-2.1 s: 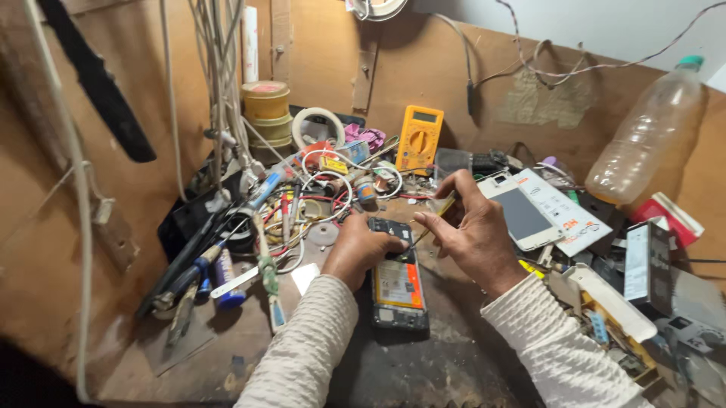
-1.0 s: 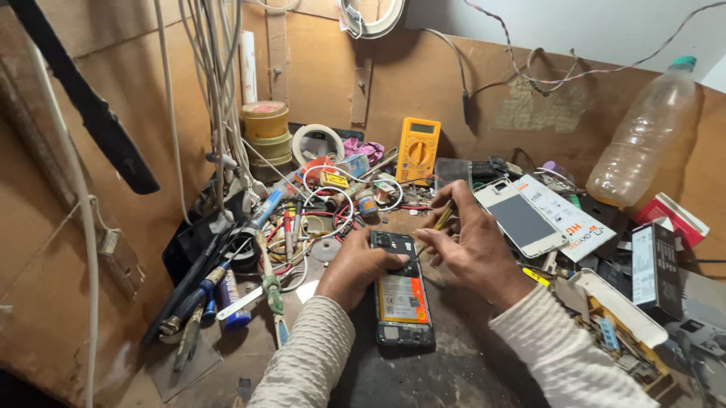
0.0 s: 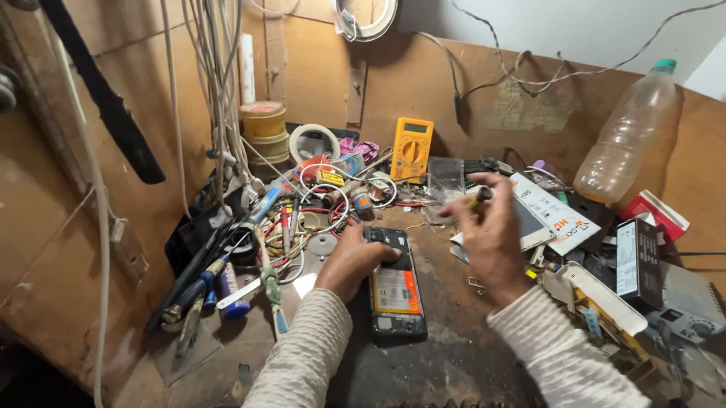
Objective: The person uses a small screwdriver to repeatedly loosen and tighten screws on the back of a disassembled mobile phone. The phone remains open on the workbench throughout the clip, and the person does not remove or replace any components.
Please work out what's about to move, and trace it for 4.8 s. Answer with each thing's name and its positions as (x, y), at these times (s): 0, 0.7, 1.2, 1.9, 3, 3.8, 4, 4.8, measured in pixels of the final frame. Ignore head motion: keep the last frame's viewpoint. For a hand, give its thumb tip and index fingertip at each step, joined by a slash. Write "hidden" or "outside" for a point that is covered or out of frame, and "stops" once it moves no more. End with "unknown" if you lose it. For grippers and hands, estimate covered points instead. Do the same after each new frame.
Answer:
small yellow screwdriver: (467, 204) (449, 256) (450, 250) (432, 238) (454, 246) (445, 246) (449, 235) (439, 235)
left hand: (393, 252)/(391, 235) (395, 251)/(389, 232) (397, 248)/(394, 232) (401, 250)/(400, 236) stops
right hand: (455, 197)/(470, 180) (428, 265)/(436, 254) (433, 248)/(442, 245) (418, 239)/(429, 238) (438, 249)/(441, 243) (428, 249)/(439, 248) (427, 233)/(429, 237) (419, 236)/(421, 236)

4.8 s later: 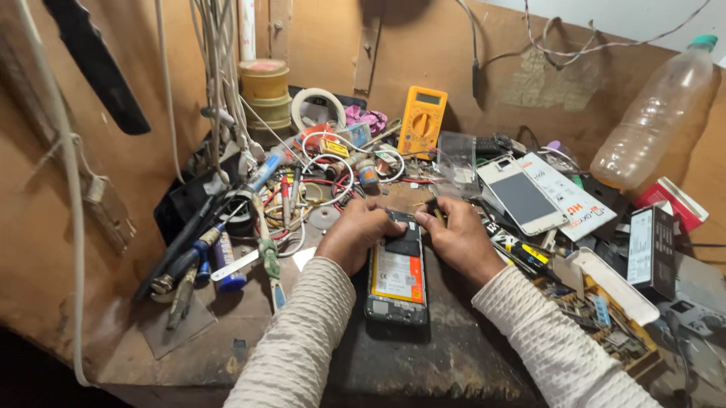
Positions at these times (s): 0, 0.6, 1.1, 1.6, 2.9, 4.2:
opened black phone with orange battery: (397, 266) (393, 269) (387, 278) (387, 297) (391, 305) (389, 303)
small yellow screwdriver: (439, 215) (437, 219) (433, 229) (432, 243) (463, 225) (451, 233)
left hand: (401, 227)/(405, 214) (399, 227)/(404, 215) (402, 234)/(401, 224) (397, 249)/(397, 237) (404, 256)/(404, 248) (405, 256)/(400, 247)
right hand: (419, 215)/(421, 215) (417, 218)/(423, 216) (412, 226)/(416, 228) (405, 237)/(413, 239) (460, 217)/(443, 227) (448, 232)/(468, 202)

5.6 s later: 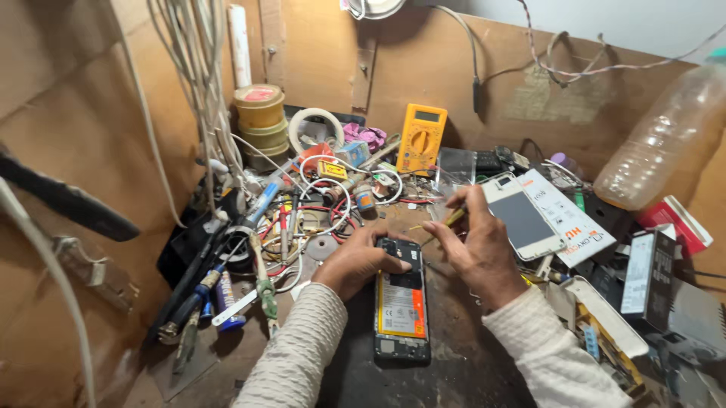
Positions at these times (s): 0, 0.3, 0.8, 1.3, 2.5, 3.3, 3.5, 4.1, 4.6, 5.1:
opened black phone with orange battery: (400, 299) (400, 298) (400, 298) (397, 297) (397, 298) (403, 284) (404, 280) (403, 288) (401, 283) (394, 280)
small yellow screwdriver: (449, 221) (450, 221) (446, 219) (445, 221) (440, 219) (454, 264) (447, 274) (457, 275) stops
left hand: (402, 271)/(407, 243) (404, 269)/(408, 242) (404, 268)/(408, 239) (400, 266)/(405, 243) (401, 266)/(402, 246) (374, 218)/(401, 225) (372, 214)/(400, 222) (402, 269)/(410, 244) (399, 263)/(404, 234) (396, 257)/(402, 234)
right hand: (431, 221)/(452, 206) (432, 220)/(455, 208) (429, 223)/(439, 205) (428, 222)/(450, 206) (419, 223)/(440, 209) (438, 257)/(438, 268) (423, 268)/(416, 281) (432, 268)/(432, 277) (433, 266)/(433, 274) (441, 267)/(437, 270)

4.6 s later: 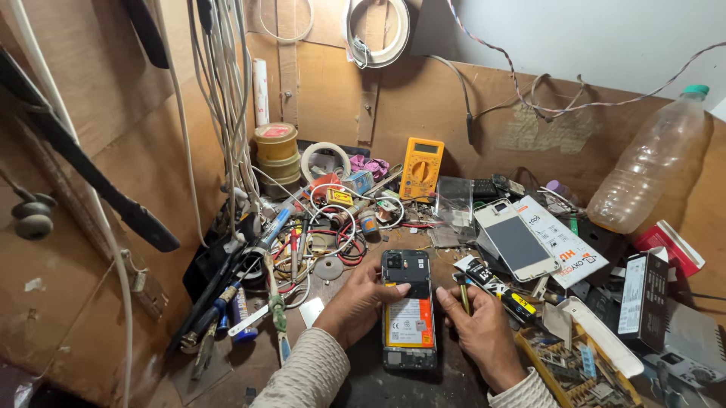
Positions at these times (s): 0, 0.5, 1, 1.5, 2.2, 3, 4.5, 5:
small yellow screwdriver: (465, 299) (467, 299) (475, 288) (451, 281) (461, 261) (448, 262) (471, 226) (465, 241)
left hand: (406, 290)/(411, 261) (403, 283)/(409, 261) (406, 288)/(412, 266) (400, 287)/(399, 265) (415, 287)/(421, 275) (420, 286)/(423, 277) (420, 282)/(426, 272) (417, 282)/(422, 270)
right hand: (441, 293)/(441, 301) (449, 294)/(445, 298) (454, 283)/(453, 284) (434, 283)/(441, 277) (444, 265)/(443, 268) (425, 265)/(432, 263) (466, 236)/(462, 228) (448, 249)/(488, 204)

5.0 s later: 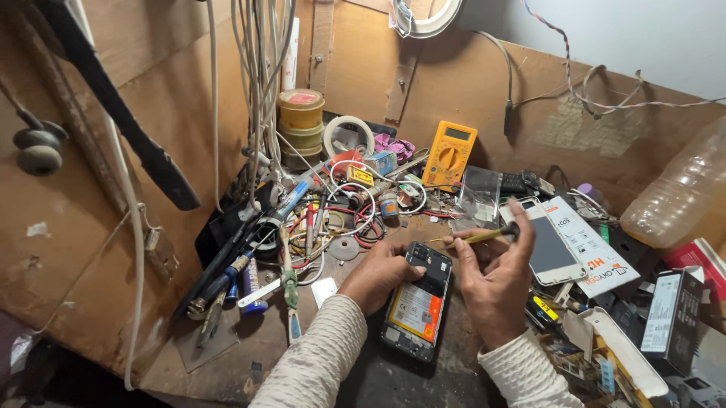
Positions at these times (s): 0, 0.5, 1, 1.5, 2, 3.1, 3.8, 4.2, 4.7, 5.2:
small yellow screwdriver: (479, 237) (467, 238) (464, 239) (457, 230) (458, 226) (456, 227) (453, 229) (456, 230) (453, 231) (450, 231)
right hand: (460, 243)/(508, 201) (450, 243)/(486, 205) (449, 244)/(482, 207) (440, 228)/(465, 213) (443, 229)/(459, 205) (434, 226)/(458, 209) (432, 228)/(458, 213) (435, 230)/(457, 217) (431, 232)/(457, 222) (426, 228)/(453, 213)

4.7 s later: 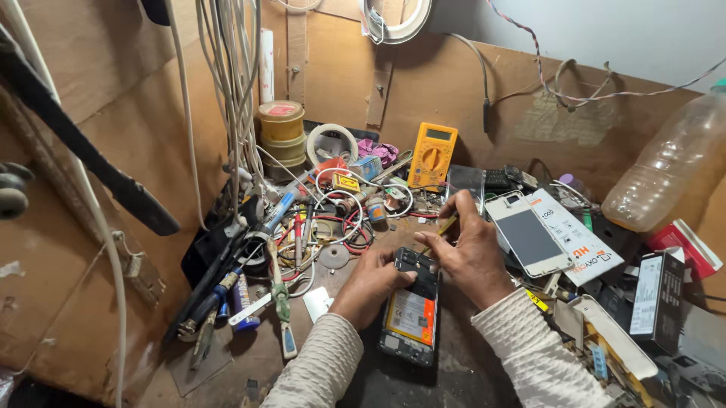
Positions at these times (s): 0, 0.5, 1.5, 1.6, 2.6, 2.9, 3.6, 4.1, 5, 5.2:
opened black phone with orange battery: (411, 306) (411, 306) (391, 257) (392, 256) (397, 264) (396, 263) (397, 265) (396, 264) (407, 282) (392, 290)
small yellow screwdriver: (444, 229) (440, 229) (486, 264) (481, 269) (457, 303) (458, 304) (461, 305) (460, 306) (464, 287) (463, 279)
left hand: (410, 275)/(417, 265) (411, 275)/(418, 264) (382, 236)/(384, 233) (381, 234)/(381, 232) (386, 242)/(385, 235) (385, 242)/(386, 237) (386, 241)/(387, 237) (384, 242)/(384, 237) (409, 322)/(419, 255) (413, 310)/(418, 262)
right hand: (422, 232)/(446, 219) (416, 228)/(442, 211) (488, 255)/(476, 258) (466, 256)/(461, 268) (426, 294)/(426, 281) (428, 291)/(428, 280) (438, 283)/(435, 279) (437, 283)/(433, 277) (438, 273)/(434, 268) (439, 270)/(429, 266)

